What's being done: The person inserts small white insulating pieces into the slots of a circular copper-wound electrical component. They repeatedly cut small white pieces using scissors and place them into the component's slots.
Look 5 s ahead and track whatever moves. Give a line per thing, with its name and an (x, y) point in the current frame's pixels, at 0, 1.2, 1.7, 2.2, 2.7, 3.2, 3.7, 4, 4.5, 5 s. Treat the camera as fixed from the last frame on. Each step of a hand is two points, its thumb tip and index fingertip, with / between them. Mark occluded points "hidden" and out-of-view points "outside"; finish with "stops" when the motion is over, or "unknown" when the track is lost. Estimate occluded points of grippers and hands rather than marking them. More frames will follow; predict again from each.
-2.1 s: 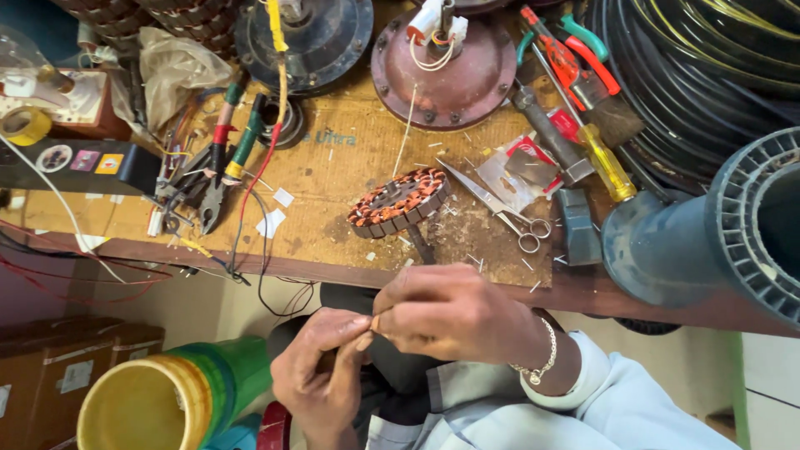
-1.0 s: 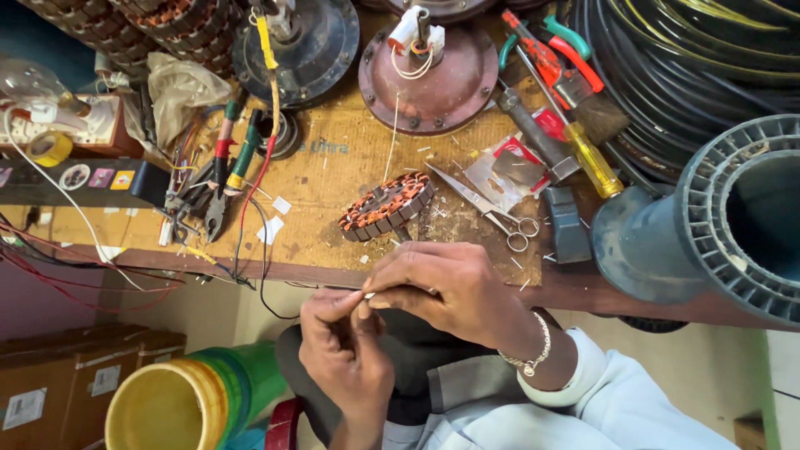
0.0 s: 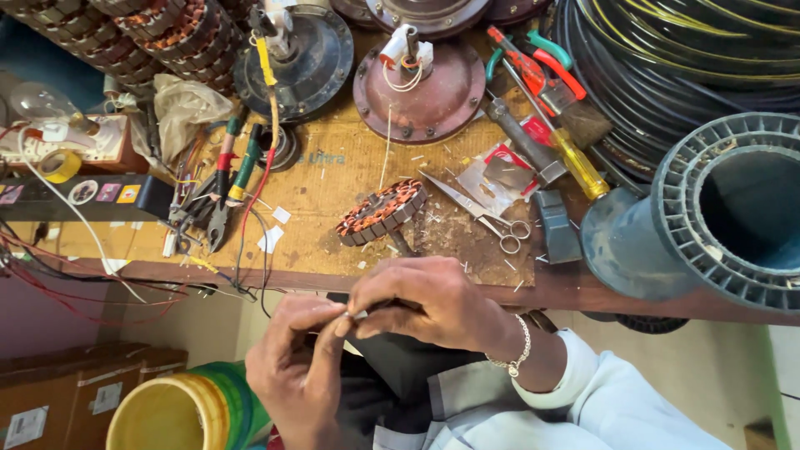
small white insulating paper piece: (359, 315) (383, 322) (495, 261) (467, 229) (432, 234) (431, 230) (430, 227) (431, 229) (433, 196) (429, 206)
left hand: (346, 314)/(334, 309) (375, 325)/(367, 324) (411, 278)/(397, 245) (417, 217)/(380, 172) (413, 225)/(396, 190) (413, 219)/(397, 186) (411, 216)/(401, 179) (412, 216)/(401, 178) (423, 219)/(413, 182) (426, 218)/(412, 181)
right hand: (364, 332)/(362, 307) (387, 314)/(388, 315) (500, 260)/(500, 254) (464, 221)/(465, 218) (437, 229)/(441, 228) (437, 227)/(440, 223) (428, 225)/(439, 217) (428, 223)/(440, 217) (437, 192)/(444, 186) (436, 197)/(438, 197)

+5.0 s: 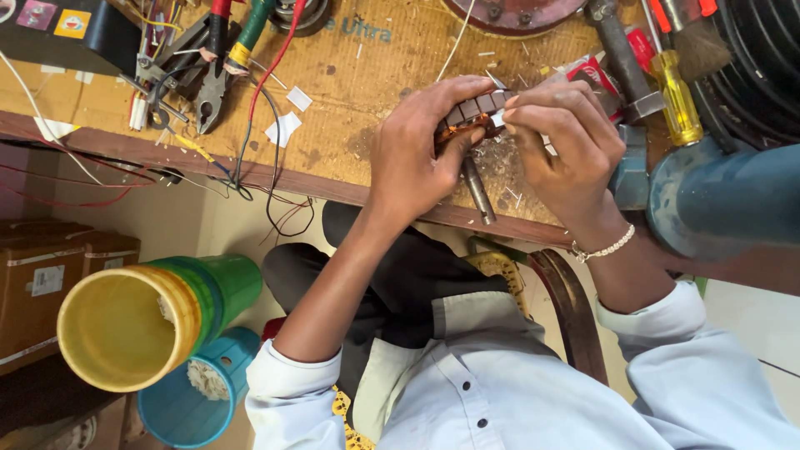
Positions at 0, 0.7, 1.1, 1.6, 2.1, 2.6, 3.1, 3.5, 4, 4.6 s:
copper-wound stator with shaft: (472, 117) (480, 125) (477, 127) (488, 130) (498, 128) (497, 128) (501, 118) stops
small white insulating paper piece: (498, 119) (494, 126) (499, 132) (502, 139) (511, 138) (509, 138) (505, 130) (503, 130) (507, 122) (499, 128)
left hand: (481, 134)/(484, 79) (481, 141)/(492, 86) (489, 136)/(495, 88) (486, 148)/(495, 106) (498, 148)/(501, 98) (495, 150)/(495, 97) (496, 142)/(494, 94) stops
right hand: (507, 109)/(517, 109) (505, 122)/(510, 117) (506, 138)/(516, 125) (513, 143)/(521, 133) (526, 148)/(533, 137) (526, 144)/(528, 135) (519, 138)/(523, 130) (514, 138)/(513, 129) (519, 141)/(523, 122) (511, 133)/(511, 124)

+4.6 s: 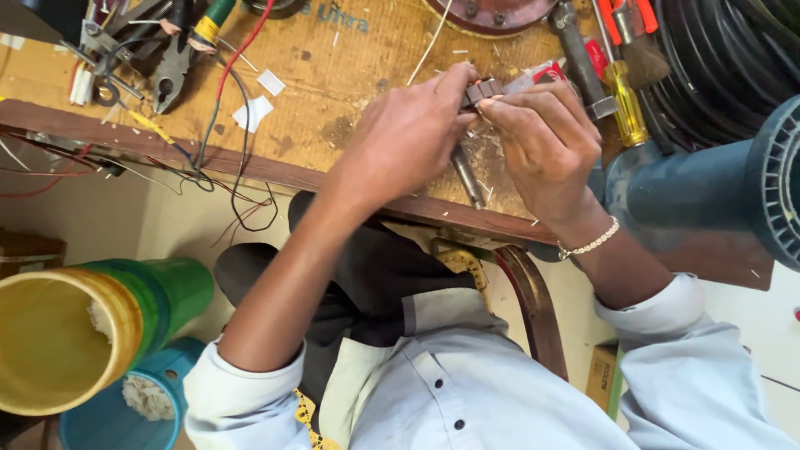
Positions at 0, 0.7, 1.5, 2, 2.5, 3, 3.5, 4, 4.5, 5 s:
copper-wound stator with shaft: (478, 96) (450, 147) (442, 158) (444, 159) (446, 162) (444, 164) (455, 161) (457, 157) (454, 158) (457, 144)
small white insulating paper piece: (479, 106) (469, 162) (458, 181) (461, 191) (468, 200) (469, 204) (477, 198) (471, 188) (470, 186) (474, 157)
left hand: (471, 120)/(468, 75) (474, 174)/(446, 123) (465, 186)/(429, 150) (470, 198)/(436, 161) (473, 200)/(444, 172) (480, 208)/(445, 176) (474, 203)/(453, 168) (470, 191)/(458, 150) (475, 193)/(449, 160) (450, 161)/(423, 97)
right hand: (490, 112)/(491, 102) (463, 166)/(475, 116) (460, 173)/(460, 139) (463, 184)/(461, 145) (469, 187)/(471, 154) (463, 195)/(468, 162) (472, 194)/(474, 159) (467, 183)/(480, 153) (471, 182)/(476, 152) (480, 170)/(500, 124)

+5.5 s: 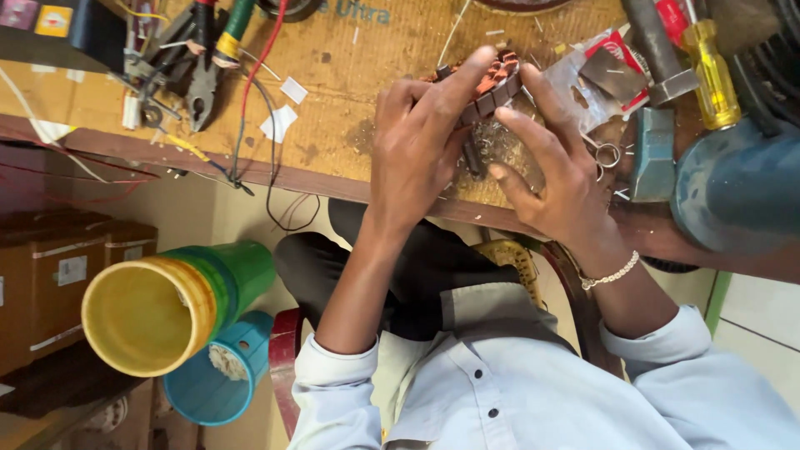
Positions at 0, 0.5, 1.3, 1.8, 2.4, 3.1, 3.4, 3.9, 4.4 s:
copper-wound stator with shaft: (481, 90) (465, 95) (466, 96) (478, 110) (458, 128) (491, 110) (485, 104) stops
steel scissors: (588, 138) (588, 138) (588, 138) (588, 138) (588, 138) (588, 138) (588, 138) (575, 152) (598, 211)
small white insulating paper piece: (275, 127) (275, 127) (275, 127) (275, 127) (275, 127) (286, 134) (288, 150) (292, 180) (386, 214)
left hand: (469, 119)/(481, 57) (461, 134)/(472, 80) (465, 127)/(488, 94) (474, 150)/(472, 85) (488, 161)/(465, 87) (356, 193)/(295, 148) (312, 195)/(316, 187) (288, 190)/(255, 167) (374, 222)/(372, 196)
right hand: (493, 167)/(506, 111) (497, 169)/(497, 127) (517, 138)/(496, 137) (520, 147)/(495, 136) (518, 140)/(511, 131) (569, 137)/(559, 113) (632, 157)/(612, 147) (597, 180)/(606, 143) (610, 273)/(652, 205)

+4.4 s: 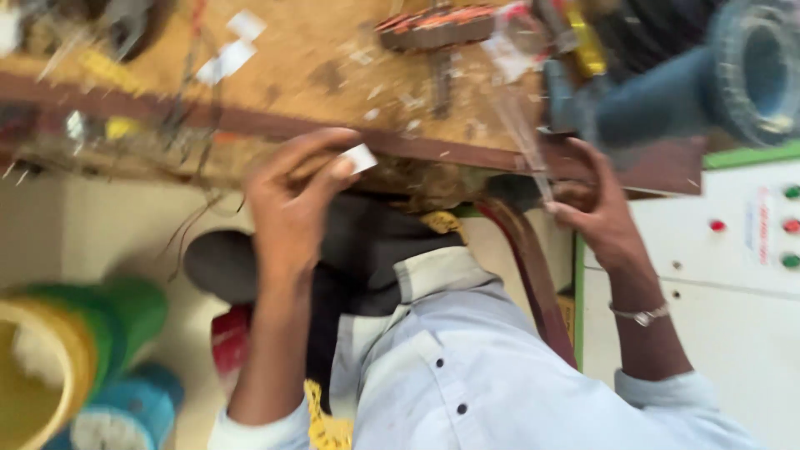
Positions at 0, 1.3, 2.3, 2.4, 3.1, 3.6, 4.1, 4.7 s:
steel scissors: (530, 153) (400, 218) (424, 219) (477, 200) (516, 86) stops
small white insulating paper piece: (359, 159) (350, 175) (362, 171) (347, 161) (387, 176) (371, 166) (359, 161) (362, 150)
left hand: (347, 168)/(344, 140) (340, 170)/(346, 170) (351, 165)/(356, 164) (338, 161)/(340, 161) (377, 177)/(376, 169) (362, 169)/(358, 168) (353, 169)/(351, 164) (355, 148)/(350, 148)
right hand: (545, 209)/(564, 149) (429, 278)/(408, 262) (443, 276)/(430, 264) (469, 258)/(460, 243) (529, 127)/(523, 95) (385, 170)/(383, 149) (398, 168)/(398, 151) (406, 140)/(406, 121)

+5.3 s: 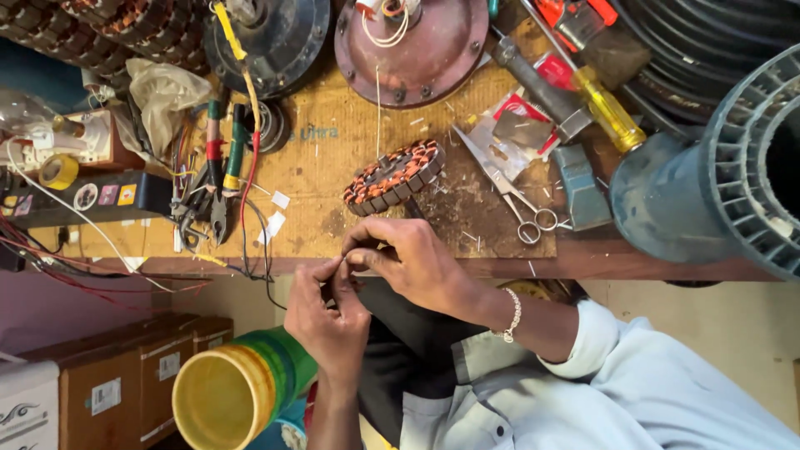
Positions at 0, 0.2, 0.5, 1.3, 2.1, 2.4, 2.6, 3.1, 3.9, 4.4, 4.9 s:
small white insulating paper piece: (344, 257) (344, 257) (357, 260) (368, 314) (366, 293) (362, 280) (362, 272) (363, 281) (378, 339) (376, 327) (547, 189)
left hand: (340, 260)/(323, 255) (343, 262)/(334, 254) (373, 266)/(358, 258) (364, 317)/(354, 311) (358, 292)/(352, 290) (356, 278)/(350, 282) (356, 268)/(351, 272) (356, 285)/(344, 280) (379, 346)/(357, 325) (372, 328)/(361, 321) (423, 209)/(428, 159)
right hand: (352, 253)/(351, 238) (353, 253)/(354, 241) (362, 272)/(366, 243) (376, 325)/(379, 317) (378, 301)/(373, 283) (374, 280)/(373, 261) (369, 266)/(371, 253) (375, 283)/(371, 265) (385, 329)/(393, 324) (383, 317)/(385, 314) (559, 197)/(544, 183)

